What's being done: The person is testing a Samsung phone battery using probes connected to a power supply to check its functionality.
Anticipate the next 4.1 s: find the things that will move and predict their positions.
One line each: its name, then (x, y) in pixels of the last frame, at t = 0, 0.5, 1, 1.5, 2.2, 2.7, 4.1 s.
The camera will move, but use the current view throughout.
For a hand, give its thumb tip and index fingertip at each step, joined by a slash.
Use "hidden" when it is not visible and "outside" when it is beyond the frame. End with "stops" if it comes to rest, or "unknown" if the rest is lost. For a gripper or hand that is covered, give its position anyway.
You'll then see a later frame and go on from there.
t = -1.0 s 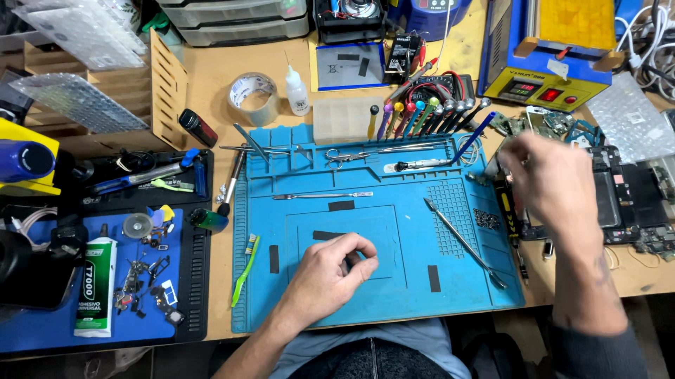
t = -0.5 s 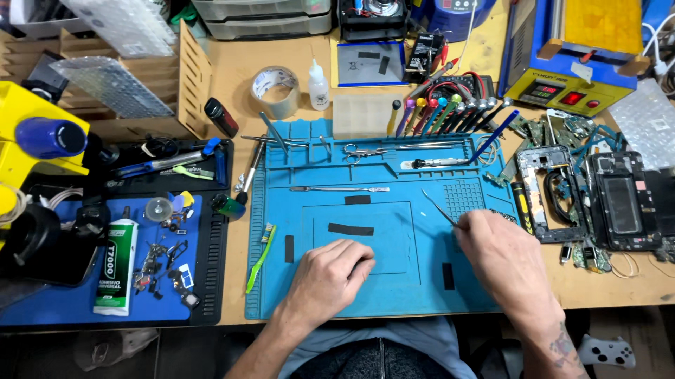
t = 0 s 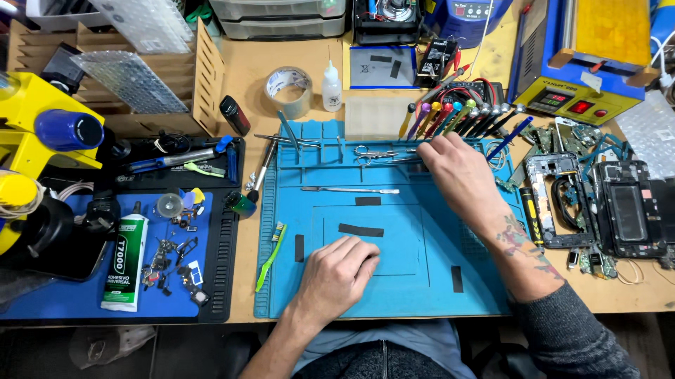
slim metal scalpel: (350, 189) (350, 189) (345, 187) (339, 185) (363, 171) (365, 178) (365, 178)
green toothbrush: (270, 258) (270, 258) (270, 258) (270, 258) (270, 258) (261, 251) (257, 273)
left hand: (376, 256)/(373, 258) (377, 255)/(374, 256) (375, 256)/(371, 257) (374, 256)/(371, 257) (323, 242)/(318, 238) (264, 260)/(259, 263) outside
right hand: (441, 163)/(432, 159) (382, 192)/(383, 181) (365, 180)/(369, 189) (358, 177)/(359, 187) (390, 191)/(371, 174) (388, 279)/(380, 262) (400, 293)/(394, 282)

